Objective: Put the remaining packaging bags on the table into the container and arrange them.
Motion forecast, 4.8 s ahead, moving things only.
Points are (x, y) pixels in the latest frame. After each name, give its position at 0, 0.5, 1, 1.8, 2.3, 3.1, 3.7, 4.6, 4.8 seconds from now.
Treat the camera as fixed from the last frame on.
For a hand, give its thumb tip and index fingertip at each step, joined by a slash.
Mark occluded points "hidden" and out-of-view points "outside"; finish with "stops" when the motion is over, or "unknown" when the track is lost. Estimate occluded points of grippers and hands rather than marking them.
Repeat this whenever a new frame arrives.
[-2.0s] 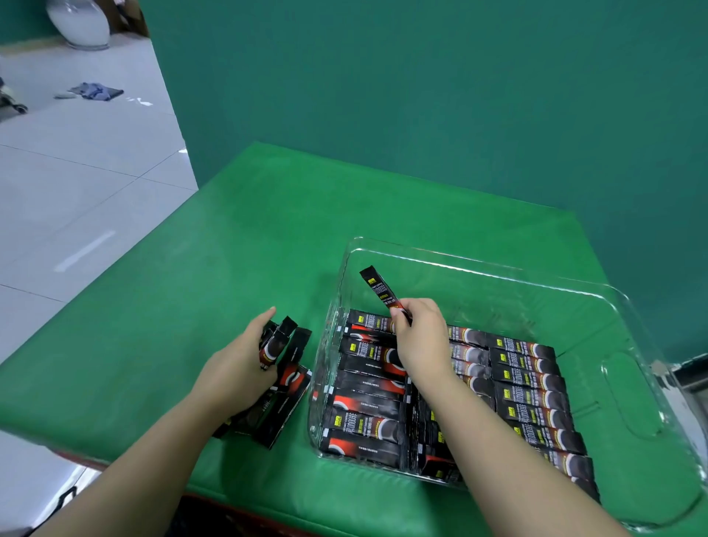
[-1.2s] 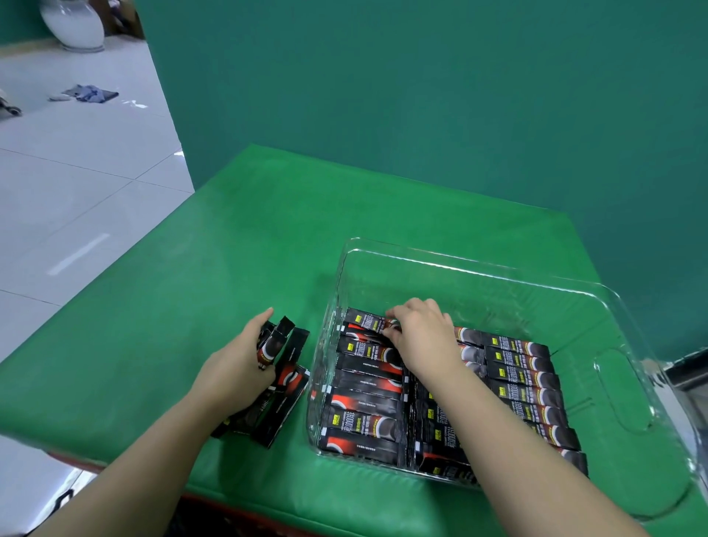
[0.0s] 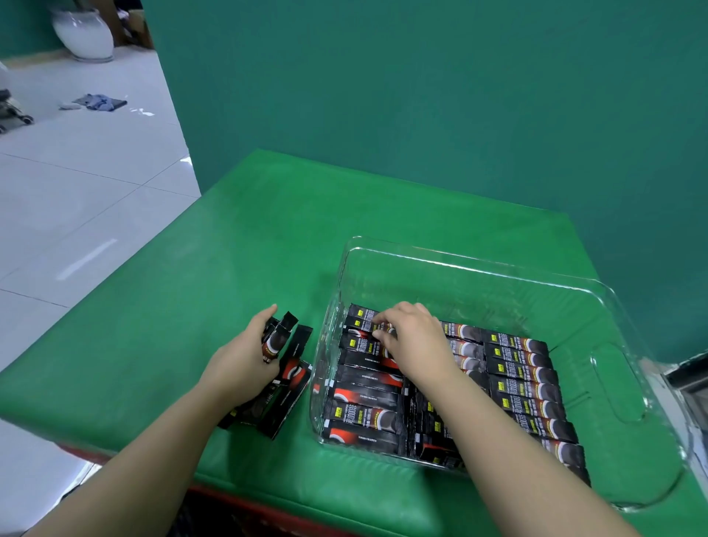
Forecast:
bunch of black coffee sachets: (267, 355) (246, 332) (298, 302) (305, 315) (306, 316) (305, 316) (304, 317) (294, 303) (293, 305)
black coffee sachet: hidden hidden (334, 333) (411, 323) (383, 324) (372, 320) (370, 320) hidden hidden
left hand: (273, 361)/(272, 301) (272, 317)/(259, 256) (335, 295)/(318, 212) (334, 312)/(333, 239) (333, 311)/(333, 240) (333, 312)/(333, 245) (332, 311)/(328, 241) (317, 289)/(286, 223) (315, 286)/(304, 249)
right hand: (372, 326)/(371, 313) (344, 331)/(342, 311) (317, 335)/(331, 316) (417, 321)/(402, 319) (398, 324)/(394, 323) (382, 328)/(373, 323) (364, 331)/(356, 316) (359, 322)/(359, 329) (361, 323)/(352, 325)

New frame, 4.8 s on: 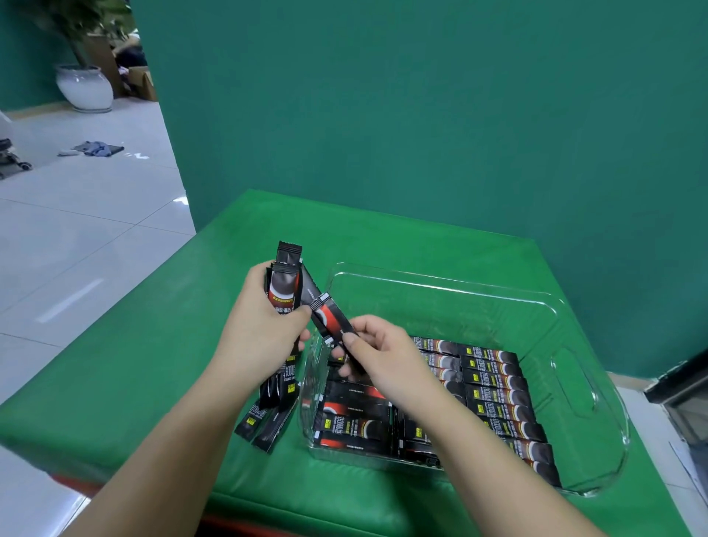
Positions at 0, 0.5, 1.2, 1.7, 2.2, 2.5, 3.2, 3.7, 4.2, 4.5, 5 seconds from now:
bunch of black coffee sachets: (283, 321) (288, 329) (291, 332) (296, 332) (302, 340) (301, 339) (300, 337) (304, 339) stops
black coffee sachet: (342, 335) (393, 339) (356, 356) stops
black coffee sachet: hidden hidden hidden (326, 333) (385, 345) (377, 357) (350, 390) (357, 391) stops
black coffee sachet: hidden hidden hidden hidden hidden hidden hidden hidden (370, 315) (390, 339) (404, 345)
left hand: (302, 304)/(293, 273) (305, 328)/(298, 267) (309, 333)/(305, 270) (313, 335)/(306, 269) (320, 339)/(317, 274) (319, 338)/(317, 276) (319, 333)/(308, 270) (324, 346)/(314, 269) (313, 345)/(326, 275) stops
right hand: (344, 336)/(335, 337) (393, 334)/(382, 333) (374, 362)/(365, 370) (319, 345)/(320, 340) (392, 347)/(382, 339) (384, 364)/(392, 364) (353, 394)/(358, 381) (337, 318)/(340, 289) (401, 302)/(394, 306) (419, 330)/(417, 333) (389, 333)/(399, 346)

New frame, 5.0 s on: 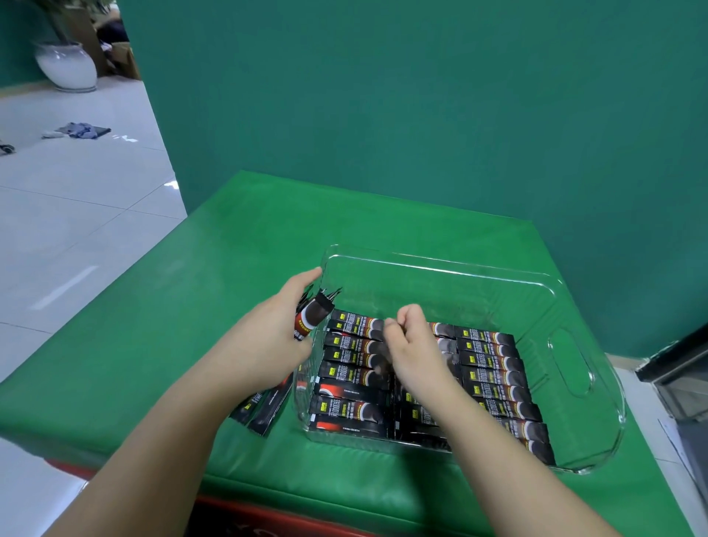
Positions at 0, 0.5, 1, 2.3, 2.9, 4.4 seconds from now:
bunch of black coffee sachets: (299, 327) (300, 326) (300, 327) (310, 329) (310, 327) (313, 336)
black coffee sachet: (399, 328) (340, 385) (348, 390) stops
black coffee sachet: hidden hidden hidden (346, 329) (349, 399) (349, 408)
left hand: (308, 332)/(321, 262) (306, 334)/(321, 262) (307, 332)/(321, 262) (316, 347)/(339, 270) (315, 335)/(332, 270) (326, 349)/(357, 293)
right hand: (385, 316)/(394, 328) (326, 388)/(319, 368) (363, 388)/(359, 372) (379, 306)/(370, 295) (387, 380)/(380, 392) (360, 319)/(365, 321)

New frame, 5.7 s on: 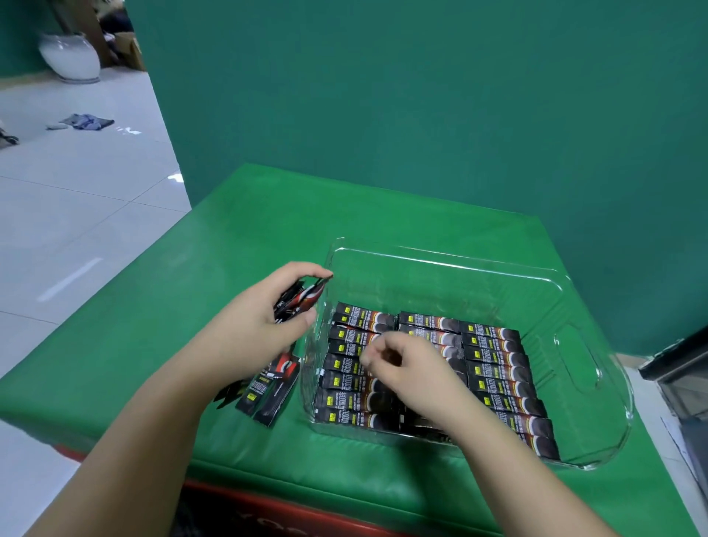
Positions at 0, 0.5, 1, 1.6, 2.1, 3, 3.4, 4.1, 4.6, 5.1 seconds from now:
bunch of black coffee sachets: (277, 327) (303, 332) (296, 325) (282, 331) (288, 322) (291, 331) (294, 320) (299, 326) stops
black coffee sachet: hidden (326, 322) (344, 315) (342, 305) (390, 297) (362, 310) (363, 303) (363, 303) hidden hidden
black coffee sachet: hidden hidden hidden hidden hidden (338, 337) (344, 307) (379, 315) (360, 317) (354, 314)
left hand: (317, 307)/(335, 274) (320, 330)/(334, 269) (328, 335)/(336, 285) (329, 312)/(333, 275) (318, 326)/(337, 282) (324, 340)/(344, 290) (312, 325)/(345, 268) (326, 327)/(342, 274) (325, 325)/(339, 272) (330, 322)/(325, 269)
right hand: (361, 355)/(361, 361) (328, 312)/(330, 308) (376, 308)/(372, 305) (364, 321)/(365, 323) (415, 313)/(410, 319) (390, 311)/(391, 308) (351, 308)/(346, 330) (403, 311)/(406, 292) (371, 316)/(380, 306) (351, 306)/(355, 300)

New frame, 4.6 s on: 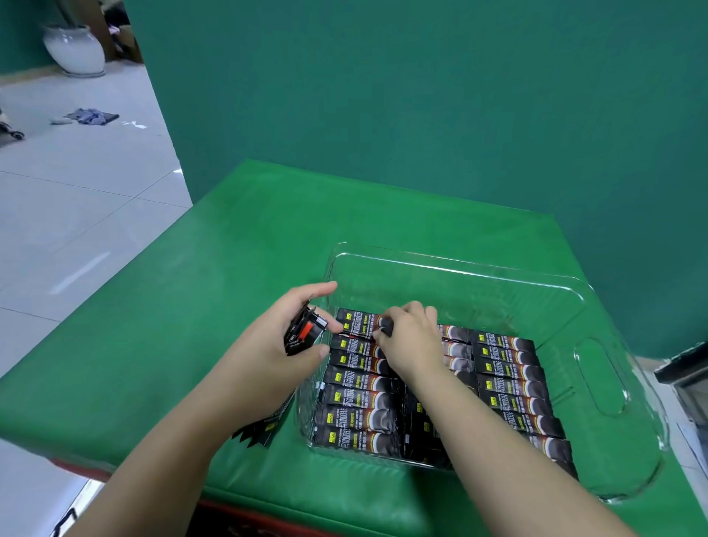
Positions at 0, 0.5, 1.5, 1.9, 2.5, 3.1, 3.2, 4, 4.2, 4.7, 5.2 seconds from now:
bunch of black coffee sachets: (293, 344) (294, 342) (283, 355) (284, 362) (287, 360) (287, 323) (290, 305) (323, 327) (327, 346) (295, 316) (271, 308)
black coffee sachet: hidden hidden (392, 312) (380, 323) (365, 343) hidden hidden hidden hidden (365, 351) (365, 351)
black coffee sachet: hidden hidden hidden hidden hidden hidden hidden hidden hidden (359, 337) (375, 333)
black coffee sachet: hidden hidden hidden hidden hidden hidden hidden hidden hidden (357, 309) (331, 313)
left hand: (324, 343)/(339, 285) (330, 340)/(325, 281) (333, 333)/(328, 291) (338, 341)/(334, 294) (337, 342)/(337, 292) (319, 268)/(306, 232) (309, 243)/(293, 214) (339, 304)/(317, 255) (355, 335)/(341, 283) (340, 317)/(327, 274) (301, 299)/(295, 266)
right hand: (376, 325)/(385, 314) (354, 316)/(359, 309) (427, 299)/(421, 299) (411, 316)/(405, 312) (389, 342)/(390, 340) (315, 357)/(323, 361) (298, 357)/(309, 345) (334, 322)/(343, 301) (342, 324)/(340, 296) (382, 296)/(384, 298) (411, 330)/(410, 316)

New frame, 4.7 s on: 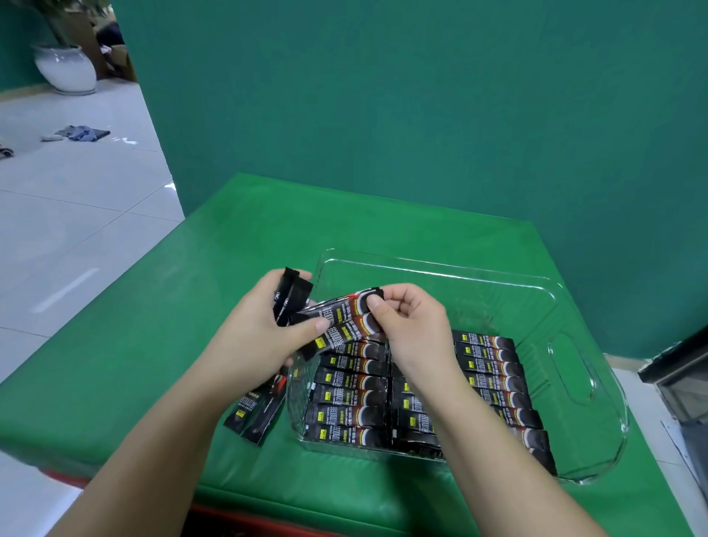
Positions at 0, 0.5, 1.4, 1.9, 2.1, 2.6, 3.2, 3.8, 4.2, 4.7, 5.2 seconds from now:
bunch of black coffee sachets: (284, 316) (263, 309) (261, 311) (262, 312) (275, 315) (255, 307) (284, 319) (281, 320) (280, 320) (281, 321) (295, 324)
black coffee sachet: (344, 333) (360, 332) (348, 363) stops
black coffee sachet: (342, 308) (318, 312) (320, 309) (322, 314) (331, 329) (351, 369) (343, 378) stops
black coffee sachet: hidden hidden (312, 326) (310, 331) (318, 344) (299, 308) (334, 344) (345, 391) (343, 391) (340, 391) (346, 399)
left hand: (326, 316)/(314, 276) (291, 301)/(285, 270) (292, 297)/(284, 274) (294, 298)/(285, 278) (309, 308)/(301, 290) (285, 293)/(278, 272) (319, 313)/(317, 292) (310, 309)/(308, 295) (306, 305)/(307, 294) (303, 299)/(310, 305) (303, 310)/(305, 288)
right hand: (366, 297)/(367, 298) (395, 330)/(393, 316) (352, 356)/(358, 341) (370, 311)/(356, 314) (359, 328)/(354, 327) (384, 361)/(379, 371) (350, 337)/(346, 341) (380, 376)/(379, 391) (347, 382)/(352, 364) (340, 391)/(340, 374) (332, 329)/(329, 317)

